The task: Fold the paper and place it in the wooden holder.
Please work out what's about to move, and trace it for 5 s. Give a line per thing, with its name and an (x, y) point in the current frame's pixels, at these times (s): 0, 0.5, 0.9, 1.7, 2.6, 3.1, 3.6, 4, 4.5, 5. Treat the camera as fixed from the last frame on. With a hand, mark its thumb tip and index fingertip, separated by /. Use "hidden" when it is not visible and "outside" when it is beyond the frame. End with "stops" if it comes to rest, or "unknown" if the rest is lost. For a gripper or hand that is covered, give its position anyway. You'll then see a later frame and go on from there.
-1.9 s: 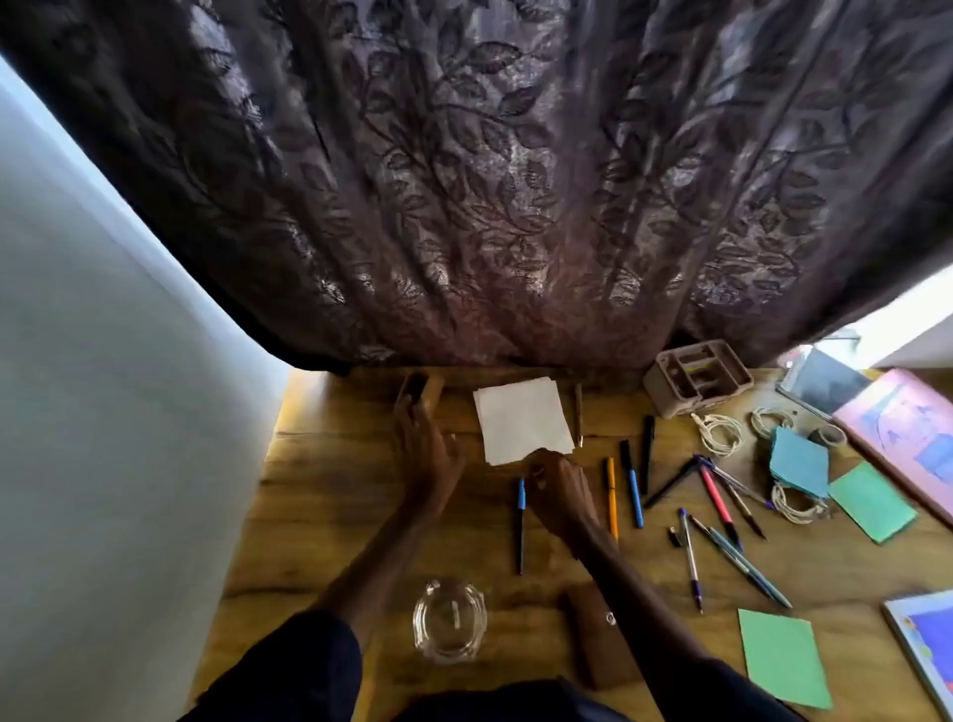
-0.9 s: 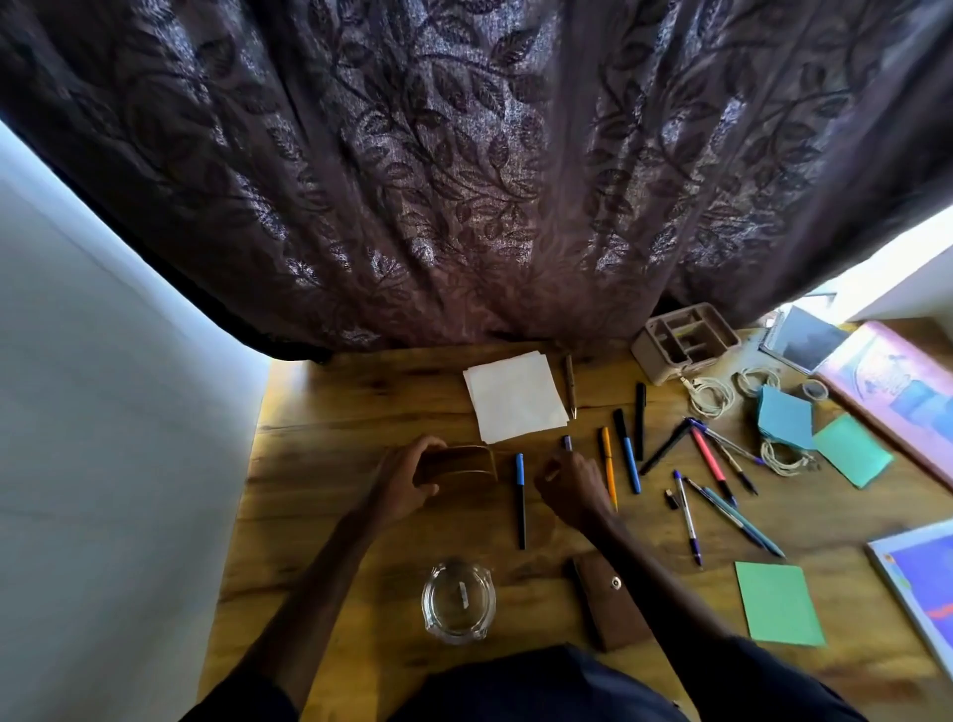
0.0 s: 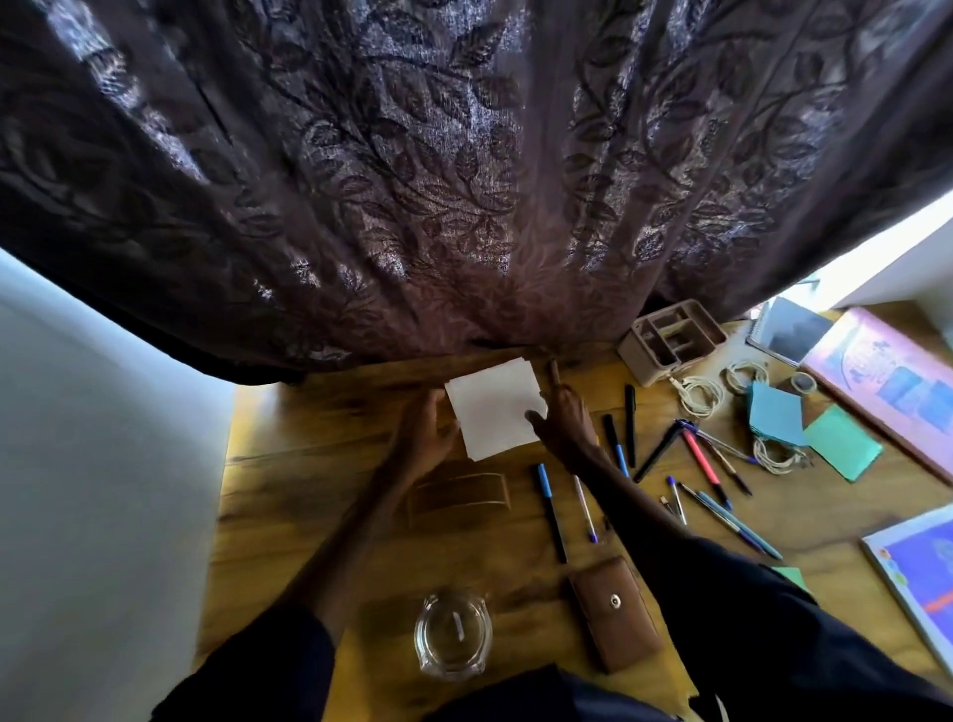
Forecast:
white paper napkin: (496, 408) (499, 406) (502, 402) (498, 375) (522, 425) (488, 450) (475, 470) (458, 487) (454, 486) (456, 494)
left hand: (461, 422)/(442, 388) (482, 414)/(452, 365) (476, 400)/(464, 374) (467, 376)/(459, 367) (466, 438)/(465, 437) (494, 460)/(492, 460) (456, 414)/(467, 433) (443, 483)/(426, 446) (454, 516)/(442, 460) (446, 504)/(445, 481)
right hand: (528, 414)/(546, 394) (518, 409)/(540, 362) (510, 404)/(554, 360) (523, 386)/(541, 373) (568, 395)/(577, 410) (489, 457)/(491, 457) (483, 462)/(482, 434) (481, 466)/(467, 457) (475, 471)/(466, 456) (476, 488)/(465, 475)

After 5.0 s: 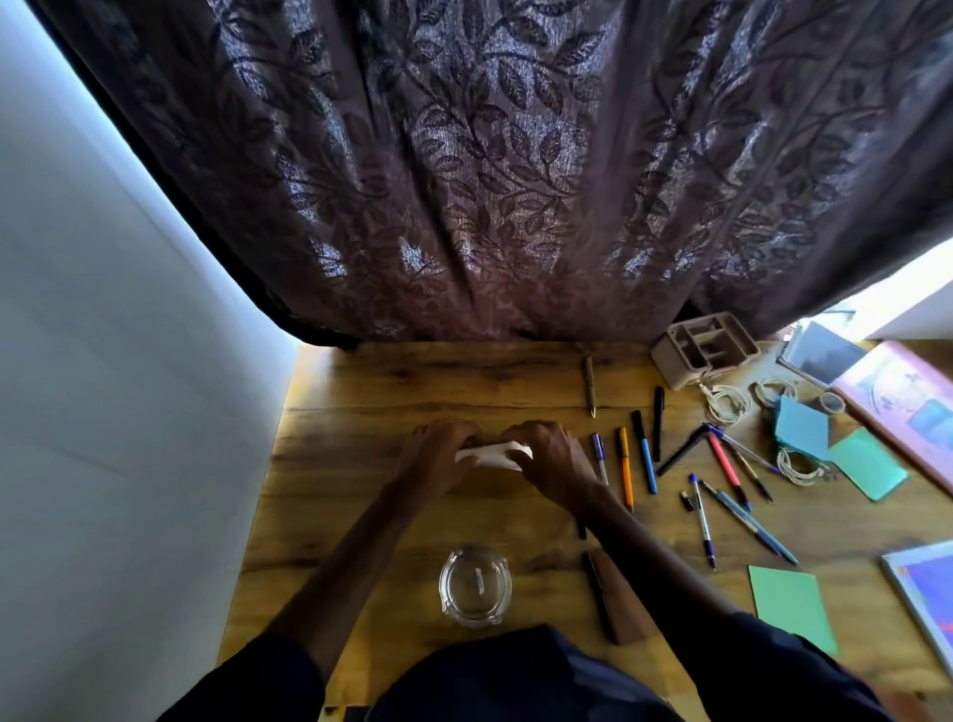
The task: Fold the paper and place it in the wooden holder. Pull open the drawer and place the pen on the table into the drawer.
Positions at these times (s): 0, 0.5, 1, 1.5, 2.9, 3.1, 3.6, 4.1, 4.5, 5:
wooden napkin holder: (491, 466) (489, 455) (479, 471) (489, 466) (406, 408) (346, 395) (326, 404) (325, 415) stops
white paper napkin: (493, 454) (489, 459) (495, 463) (481, 455) (390, 405) (328, 397) (307, 400) (302, 421) stops
left hand: (483, 461)/(483, 442) (481, 479)/(478, 427) (458, 453)/(458, 406) (490, 502)/(471, 453) (411, 436)/(378, 426) (352, 425)/(319, 419) (330, 433)/(283, 423) (447, 476)/(417, 424) (620, 546)/(625, 501) (834, 673)/(840, 635)
right hand: (512, 450)/(503, 438) (509, 454)/(503, 445) (501, 479)/(509, 456) (493, 473)/(492, 468) (474, 460)/(473, 462) (433, 450)/(440, 453) (458, 455)/(455, 459) (529, 493)/(527, 499) (648, 571)/(646, 576) (872, 687)/(857, 678)

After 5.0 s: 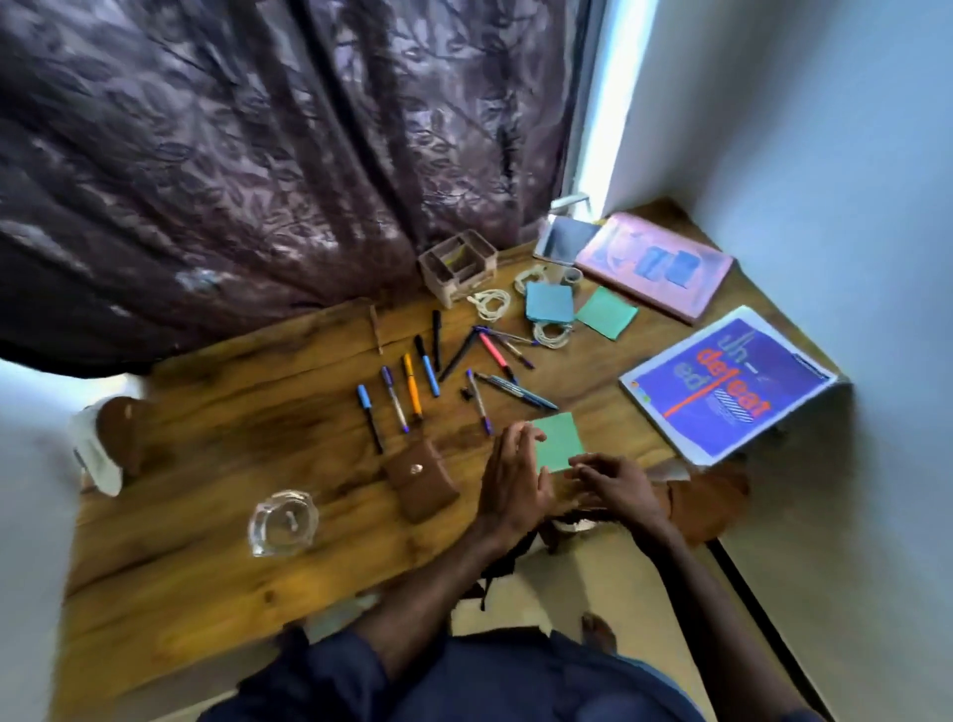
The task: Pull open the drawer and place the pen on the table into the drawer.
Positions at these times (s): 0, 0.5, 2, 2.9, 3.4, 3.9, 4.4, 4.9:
wooden desk drawer: hidden hidden (685, 514) (713, 537) (730, 568) (745, 576) stops
left hand: (544, 470)/(543, 440) (653, 508)/(662, 527) (731, 605)/(735, 611) (749, 718)/outside outside outside (471, 571)/(483, 573) (416, 501)/(424, 500)
right hand: (577, 470)/(569, 468) (709, 517)/(697, 519) (771, 561)/(764, 585) (777, 689)/(792, 716) outside outside (557, 585)/(554, 589) (493, 491)/(487, 483)

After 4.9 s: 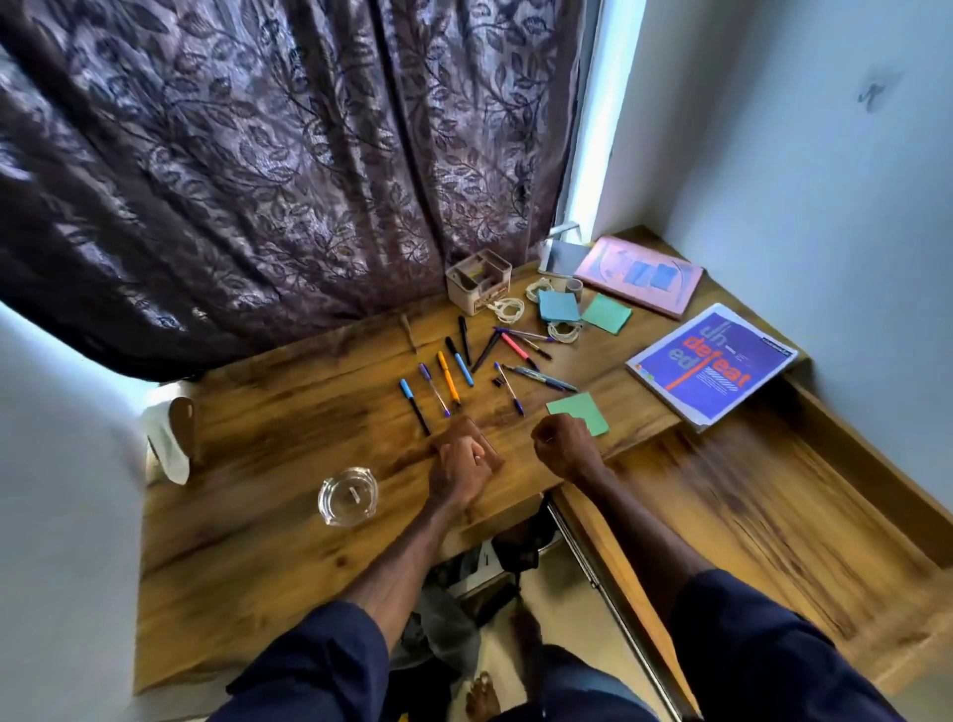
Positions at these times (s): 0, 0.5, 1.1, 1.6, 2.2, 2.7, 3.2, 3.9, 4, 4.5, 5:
small black USB stick: (497, 381) (497, 381) (542, 415) (589, 451) (622, 520) (599, 507) stops
clear glass ashtray: (348, 496) (348, 496) (348, 496) (348, 496) (348, 496) (348, 496) (348, 496) (348, 496) (348, 496) (357, 495) (251, 472)
left hand: (475, 457)/(481, 457) (486, 412)/(477, 393) (487, 408)/(483, 402) (543, 442)/(549, 442) (593, 505)/(596, 497) (594, 503)/(598, 495) (585, 479)/(588, 475) (400, 471)/(396, 453) (390, 481)/(364, 453) (371, 511)/(344, 461) (273, 480)/(227, 445)
right hand: (540, 443)/(534, 438) (501, 385)/(503, 383) (495, 385)/(501, 382) (582, 454)/(590, 455) (620, 526)/(625, 529) (599, 513)/(604, 515) (603, 455)/(609, 449) (432, 462)/(423, 450) (411, 463)/(407, 457) (376, 457)/(371, 456) (292, 440)/(292, 443)

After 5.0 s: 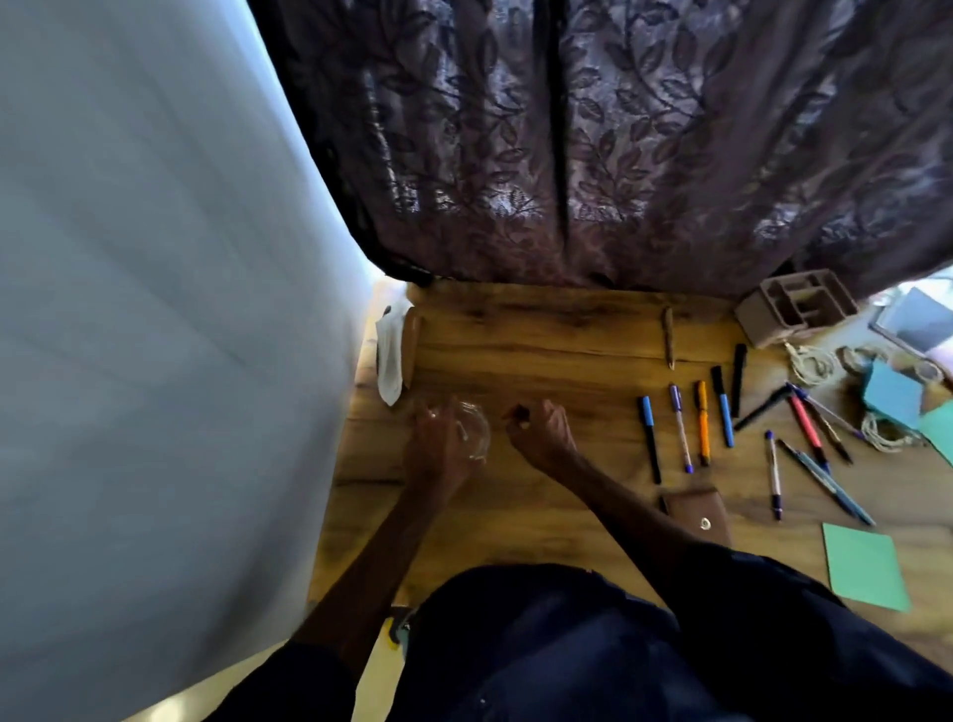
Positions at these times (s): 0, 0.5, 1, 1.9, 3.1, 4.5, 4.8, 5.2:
clear glass ashtray: (462, 433) (402, 438) stops
left hand: (486, 461)/(452, 396) (434, 460)/(387, 408) (522, 477)/(515, 431) (777, 601)/(787, 585) (737, 473)/(740, 468) (780, 417)/(755, 443) (726, 440)/(735, 438) (693, 485)/(694, 481)
right hand: (513, 419)/(510, 421) (492, 428)/(486, 431) (577, 450)/(580, 446) (814, 614)/(811, 611) (800, 512)/(787, 508) (819, 453)/(813, 467) (762, 497)/(762, 483) (700, 520)/(717, 494)

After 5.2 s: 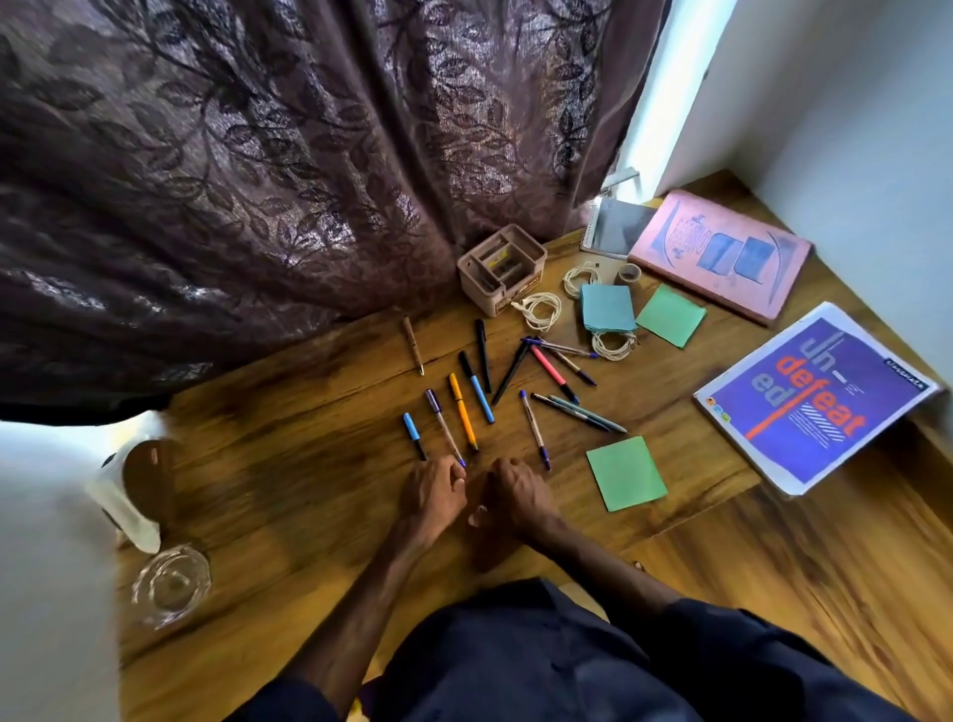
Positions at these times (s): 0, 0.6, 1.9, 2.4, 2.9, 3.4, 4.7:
black pen with light blue cap: (417, 442) (417, 442) (420, 448) (590, 491) (687, 624) (655, 610) (669, 600)
clear ballpoint pen with dark blue cap: (445, 427) (445, 427) (443, 430) (614, 460) (740, 632) (704, 627) (684, 601)
left hand: (461, 480)/(462, 476) (492, 495)/(486, 475) (416, 437)/(402, 436) (596, 476)/(577, 476) (704, 615)/(686, 617) (669, 603)/(639, 587) (655, 582)/(647, 571)
right hand: (481, 508)/(495, 473) (503, 503)/(511, 472) (431, 409)/(444, 407) (610, 461)/(617, 445) (741, 629)/(749, 617) (722, 623)/(711, 613) (684, 615)/(700, 606)

